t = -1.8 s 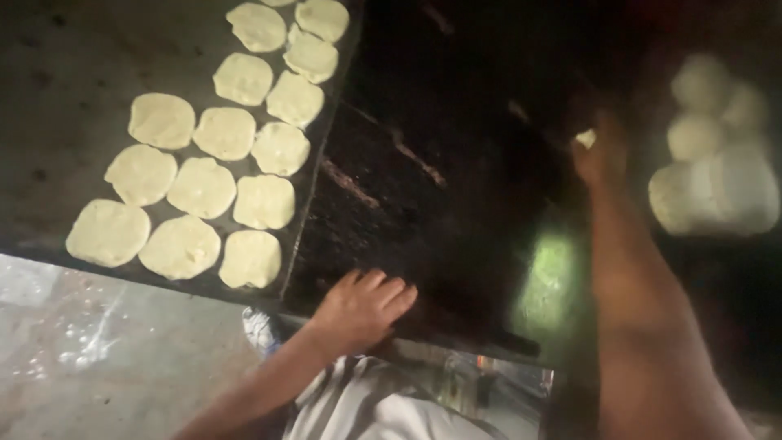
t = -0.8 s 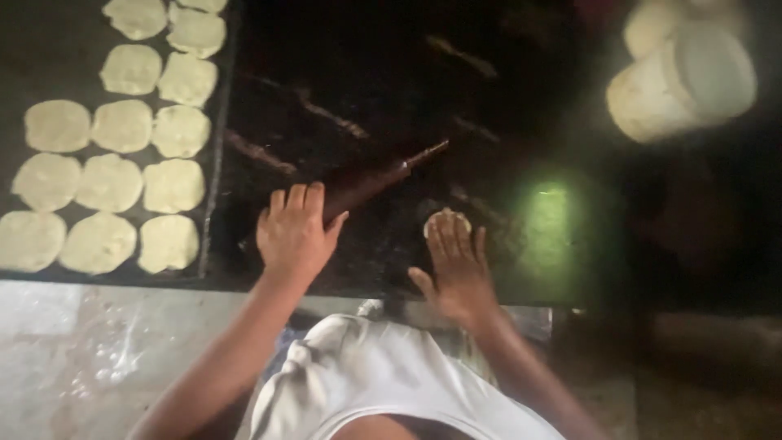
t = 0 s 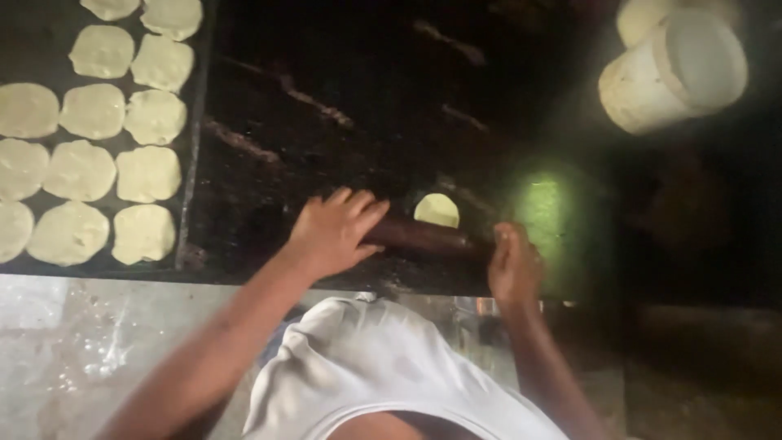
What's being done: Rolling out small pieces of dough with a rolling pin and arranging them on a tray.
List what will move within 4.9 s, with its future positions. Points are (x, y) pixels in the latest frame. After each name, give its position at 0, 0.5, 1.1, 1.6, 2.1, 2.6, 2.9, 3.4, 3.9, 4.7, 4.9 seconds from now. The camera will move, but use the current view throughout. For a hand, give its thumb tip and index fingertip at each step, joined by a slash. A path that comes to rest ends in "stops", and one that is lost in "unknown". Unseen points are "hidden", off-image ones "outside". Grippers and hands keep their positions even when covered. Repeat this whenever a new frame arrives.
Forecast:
dark wooden rolling pin: (409, 236) (371, 277) (357, 295) (364, 293) (373, 259) (374, 236) (360, 239) (222, 276) outside outside outside
small piece of dough: (436, 214) (434, 233) (40, 70) (85, 80) outside stops
brown wiping cloth: (690, 220) (690, 220) (690, 220) (690, 220) (690, 220) (690, 220) (666, 183) (357, 11) (201, 4) (457, 77) hidden
left hand: (379, 250)/(385, 197) (334, 272)/(356, 246) (341, 298)/(344, 270) (347, 314)/(353, 270) (338, 264)/(351, 237) (363, 258)/(355, 214) (349, 260)/(327, 220) (239, 304)/(189, 291) outside outside (20, 437)/outside
right hand: (505, 230)/(503, 221) (455, 228)/(458, 220) (69, 89)/(33, 77) (94, 135)/(61, 87) (381, 116)/(371, 106) (654, 201)/(699, 176) (624, 210)/(637, 192) (340, 59)/outside (188, 46)/(182, 9) (462, 19)/(463, 21) unknown

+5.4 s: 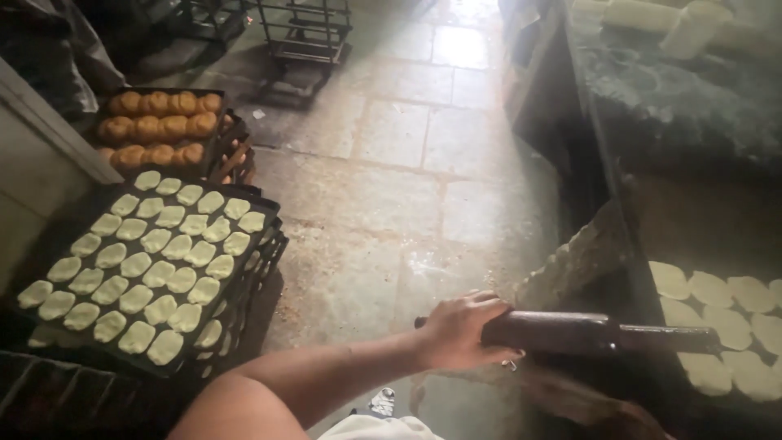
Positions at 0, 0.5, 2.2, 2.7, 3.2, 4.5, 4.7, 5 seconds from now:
dark wooden rolling pin: (544, 332) (579, 362) outside outside outside (696, 399) (693, 389) (667, 367)
left hand: (517, 358)/(508, 314) (552, 388)/(540, 346) outside outside outside (675, 418)/(681, 368) (670, 406)/(676, 359) (638, 387)/(644, 348)

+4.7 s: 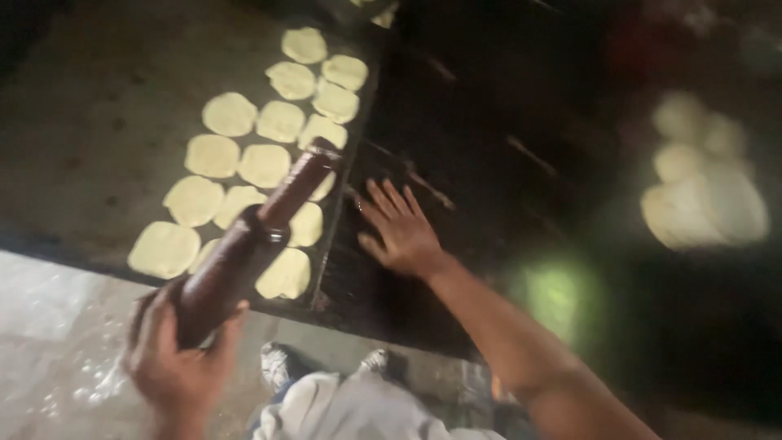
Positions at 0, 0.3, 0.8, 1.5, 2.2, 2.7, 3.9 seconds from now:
dark wooden rolling pin: (227, 276) (210, 273) (275, 263) (235, 256) (206, 268) (178, 276) (226, 210)
small dark metal tray: hidden hidden hidden hidden outside (507, 44) (575, 209)
batch of dough pieces: hidden hidden hidden hidden outside (510, 39) (555, 216)
left hand: (240, 303)/(188, 285) (225, 308)/(178, 296) (277, 294)/(234, 270) (243, 285)/(198, 265) (223, 300)/(175, 275) (199, 310)/(151, 293) (250, 262)/(234, 232)
right hand: (370, 230)/(372, 187) (564, 270)/(586, 256) (472, 306)/(461, 314) (484, 300)/(476, 299) outside (557, 88)/(568, 70) (527, 248)/(543, 224)

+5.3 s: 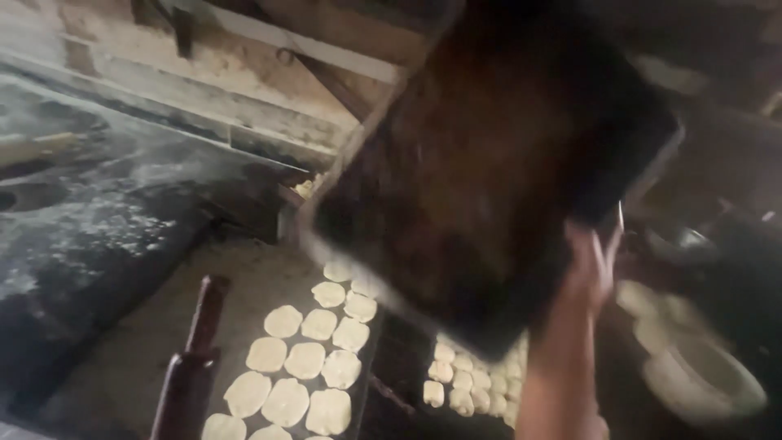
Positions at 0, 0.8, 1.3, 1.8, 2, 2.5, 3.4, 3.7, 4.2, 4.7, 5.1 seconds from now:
dark wooden rolling pin: hidden hidden outside outside (200, 439) (301, 430) (317, 422) (329, 418) (327, 421) (332, 429) (333, 420)
right hand: (581, 233)/(599, 214) (379, 329)/(377, 296) (392, 435)/(389, 416) outside/(463, 426) outside outside outside outside outside outside outside

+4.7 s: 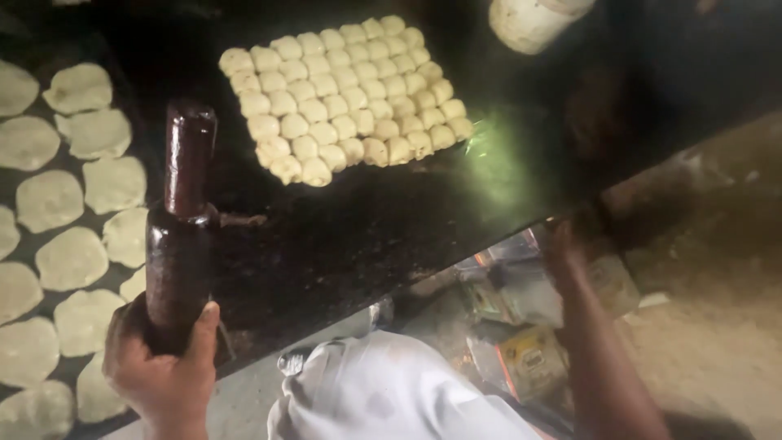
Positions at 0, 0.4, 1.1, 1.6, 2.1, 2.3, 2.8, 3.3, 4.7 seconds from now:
dark wooden rolling pin: (178, 279) (173, 270) (208, 293) (177, 303) (187, 291) (209, 276) (248, 260) (354, 258) (388, 247)
brown wiping cloth: (595, 116) (595, 116) (523, 162) (281, 219) (520, 235) (587, 183) (606, 140) (640, 124) hidden
left hand: (217, 305)/(171, 304) (221, 310)/(180, 306) (238, 315)/(188, 318) (210, 323)/(161, 323) (226, 317)/(175, 315) (246, 304)/(198, 305) (279, 286)/(237, 292) (349, 274)/(318, 251) (377, 271)/(352, 235)
right hand: (556, 226)/(544, 227) (656, 149)/(664, 138) (511, 175)/(513, 169) (285, 269)/(274, 245) (490, 226)/(499, 241) (507, 224)/(509, 202) (563, 151)/(567, 128) (644, 44)/(646, 45) outside

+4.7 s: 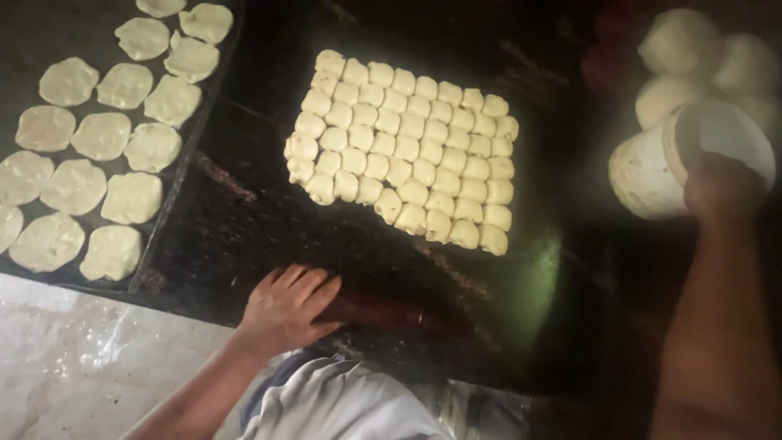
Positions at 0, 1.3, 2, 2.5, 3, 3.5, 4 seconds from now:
dark wooden rolling pin: (360, 312) (383, 309) (361, 300) (374, 291) (371, 299) (226, 307) (29, 267)
left hand: (336, 325)/(336, 279) (353, 323)/(355, 286) (348, 317)/(346, 287) (339, 299)/(344, 277) (348, 304)/(356, 274) (204, 338)/(206, 277) (27, 303)/outside
right hand: (704, 167)/(704, 175) (365, 180)/(362, 143) (331, 73)/(342, 37) (444, 87)/(467, 67) (440, 138)/(455, 129) (329, 122)/(350, 82) (312, 196)/(317, 183)

